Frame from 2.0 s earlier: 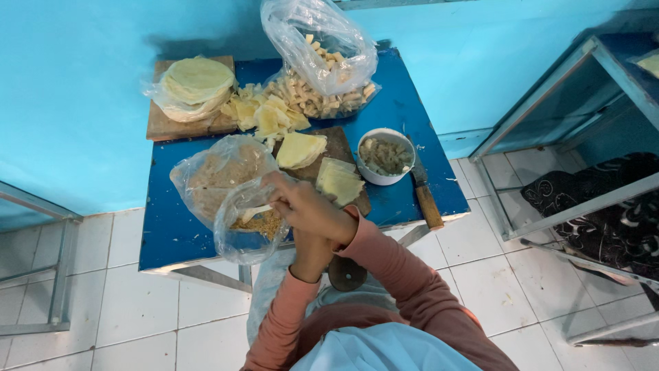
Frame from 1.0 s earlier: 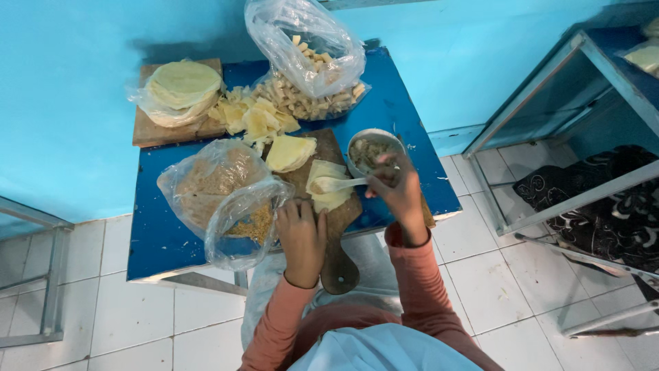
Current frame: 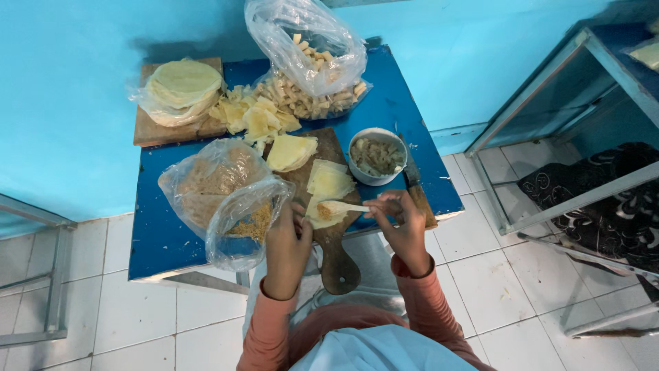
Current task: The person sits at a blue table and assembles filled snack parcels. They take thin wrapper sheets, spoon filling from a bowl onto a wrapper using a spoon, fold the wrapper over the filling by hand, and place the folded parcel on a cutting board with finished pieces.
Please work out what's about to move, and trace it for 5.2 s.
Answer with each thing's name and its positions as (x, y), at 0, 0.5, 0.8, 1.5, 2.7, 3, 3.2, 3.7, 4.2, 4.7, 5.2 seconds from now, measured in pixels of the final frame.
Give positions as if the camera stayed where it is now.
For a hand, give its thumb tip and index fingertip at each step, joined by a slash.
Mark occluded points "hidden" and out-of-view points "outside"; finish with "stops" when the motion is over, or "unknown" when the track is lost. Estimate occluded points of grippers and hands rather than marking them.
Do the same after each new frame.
white plastic spoon: (343, 207) (342, 205) (289, 211) (279, 213) (331, 216) (331, 215) (332, 218) (277, 214) (264, 227) stops
left hand: (306, 220)/(302, 210) (310, 220)/(307, 218) (323, 227)/(315, 215) (322, 226)/(314, 222) (306, 222)/(301, 216) (307, 222)/(302, 216) (307, 222)/(302, 216) (307, 226)/(309, 220) (318, 225)/(317, 217) (316, 226)/(312, 212) (319, 234)/(318, 220)
right hand: (373, 208)/(382, 197) (376, 213)/(382, 206) (316, 204)/(319, 194) (296, 191)/(296, 177) (366, 222)/(365, 220) (362, 225)/(359, 224) (367, 227)/(365, 225) (321, 204)/(313, 190) (340, 219)/(345, 191) (329, 224)/(325, 205) (335, 228)/(326, 212)

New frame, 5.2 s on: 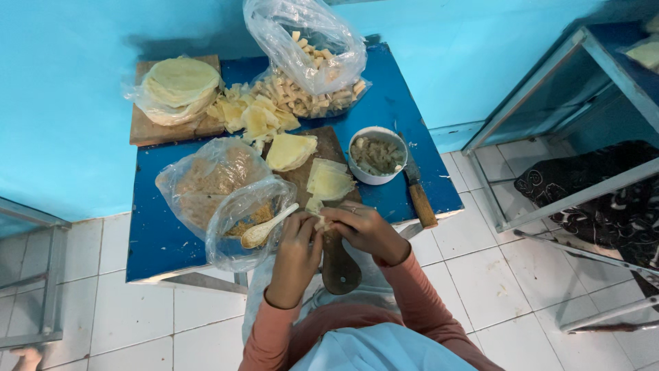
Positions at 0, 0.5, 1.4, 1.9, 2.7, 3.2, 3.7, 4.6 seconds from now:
white plastic spoon: (268, 227) (268, 227) (268, 227) (268, 227) (268, 227) (268, 227) (268, 227) (264, 213)
thin yellow wrapper sheet: (317, 215) (315, 210) (314, 206) (314, 206) (307, 191) (318, 202) hidden hidden
left hand: (318, 233)/(317, 220) (315, 227)/(315, 219) (311, 221)/(313, 217) (308, 211)/(308, 208) (301, 208)/(295, 192) (317, 207)/(303, 191) (305, 210)/(291, 195) (358, 253)/(348, 254)
right hand: (334, 227)/(325, 211) (328, 228)/(324, 206) (324, 216)/(319, 201) (318, 215)/(308, 193) (316, 194)/(308, 175) (325, 207)/(322, 175) (349, 145)/(348, 110) (283, 209)/(276, 195)

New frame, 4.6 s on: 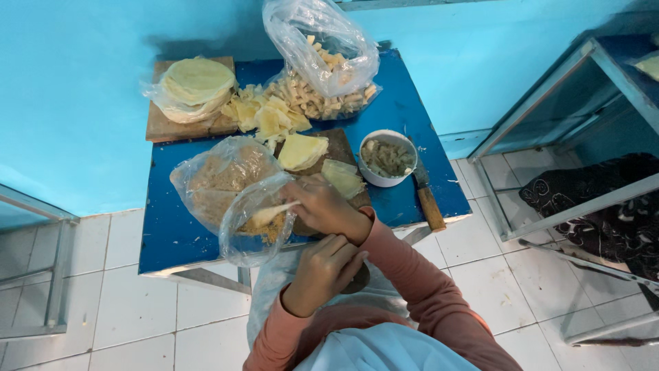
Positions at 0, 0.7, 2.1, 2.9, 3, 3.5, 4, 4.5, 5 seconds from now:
white plastic spoon: (274, 211) (291, 202) (368, 187) (343, 211) (341, 211) (331, 196) (281, 205) stops
thin yellow wrapper sheet: (343, 178) (343, 178) (334, 181) (329, 216) (329, 216) (332, 215) (328, 214) (328, 214) (324, 211)
left hand: (364, 254)/(354, 255) (366, 258)/(357, 256) (329, 198)/(322, 194) (309, 222)/(306, 216) (309, 220)/(305, 217) (313, 225)/(314, 219) (317, 226)/(319, 220) stops
right hand: (290, 209)/(284, 195) (305, 194)/(301, 177) (392, 186)/(407, 174) (363, 215)/(373, 208) (365, 221)/(370, 218) (350, 197)/(360, 187) (341, 218)/(343, 195) (338, 215)/(342, 186) (331, 218)/(335, 189)

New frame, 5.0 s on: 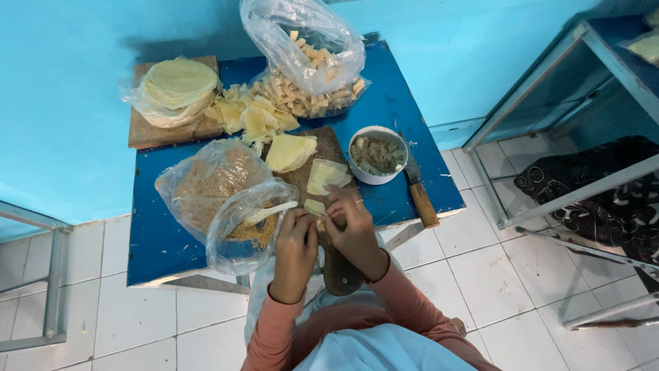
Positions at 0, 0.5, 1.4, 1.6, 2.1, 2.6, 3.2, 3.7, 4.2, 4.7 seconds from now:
thin yellow wrapper sheet: (316, 211) (316, 214) (312, 207) (312, 208) (312, 207) (311, 203) (309, 200) (307, 196) (317, 202) hidden
left hand: (313, 225)/(314, 217) (310, 227)/(312, 218) (313, 226)/(313, 218) (310, 225)/(312, 218) (310, 222)/(309, 214) (310, 217)/(307, 213) (305, 213)/(301, 207) (299, 207)/(293, 195) (303, 211)/(290, 194) (299, 216)/(290, 200)
right hand: (325, 217)/(327, 187) (327, 231)/(316, 202) (323, 227)/(315, 198) (322, 220)/(314, 199) (321, 219)/(311, 195) (322, 209)/(303, 185) (314, 204)/(299, 185) (315, 198)/(299, 176) (319, 208)/(316, 170) (337, 129)/(347, 83)

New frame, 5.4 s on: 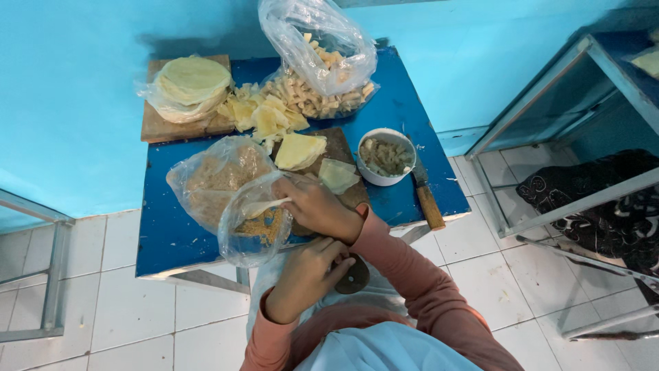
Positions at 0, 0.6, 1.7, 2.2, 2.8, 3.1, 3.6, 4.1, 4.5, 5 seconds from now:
white plastic spoon: (266, 206) (274, 204) (347, 177) (362, 181) (358, 196) (347, 210) (347, 211) (348, 211) (355, 185) (349, 175)
thin yellow wrapper sheet: (338, 175) (338, 175) (338, 175) (331, 177) (337, 208) (335, 216) stops
left hand: (351, 263)/(342, 258) (353, 267)/(346, 259) (322, 203)/(318, 202) (320, 189)/(312, 187) (317, 218)/(311, 203) (312, 225)/(310, 214) (315, 224)/(314, 215) stops
right hand: (281, 205)/(279, 189) (289, 200)/(285, 178) (374, 173)/(387, 156) (386, 181)/(400, 170) (384, 197)/(397, 184) (372, 210)/(384, 199) (374, 213)/(386, 204) (378, 211)/(390, 205) (382, 190)/(393, 183) (373, 192)/(372, 188)

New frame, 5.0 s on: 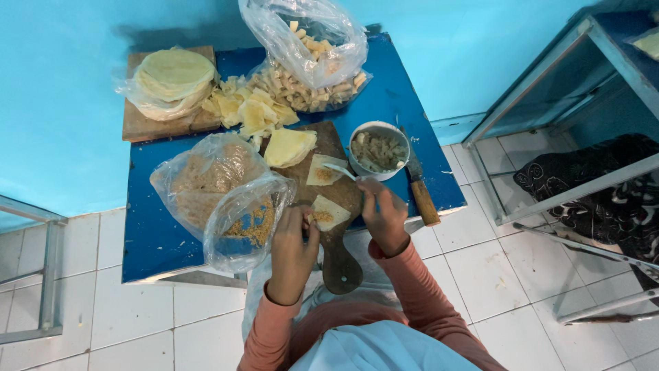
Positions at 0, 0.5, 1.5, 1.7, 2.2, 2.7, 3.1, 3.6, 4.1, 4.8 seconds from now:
white plastic spoon: (341, 170) (260, 212) stops
thin yellow wrapper sheet: (328, 213) (320, 213) (322, 209) (321, 208) (321, 207) (321, 207) (320, 203) (316, 199) stops
left hand: (313, 224)/(310, 212) (312, 224)/(311, 213) (317, 223)/(316, 213) (317, 224)/(319, 217) (321, 227)/(321, 216) (315, 215)/(315, 208) (317, 217)/(315, 211) (312, 210)/(313, 205) (309, 202)/(311, 194) (319, 203)/(305, 182)
right hand: (367, 185)/(366, 182) (327, 202)/(314, 184) (329, 220)/(329, 197) (331, 227)/(327, 201) (331, 219)/(324, 192) (330, 212)/(321, 195) (325, 213)/(319, 188) (324, 211)/(317, 194) (325, 205)/(318, 188) (327, 198)/(321, 165)

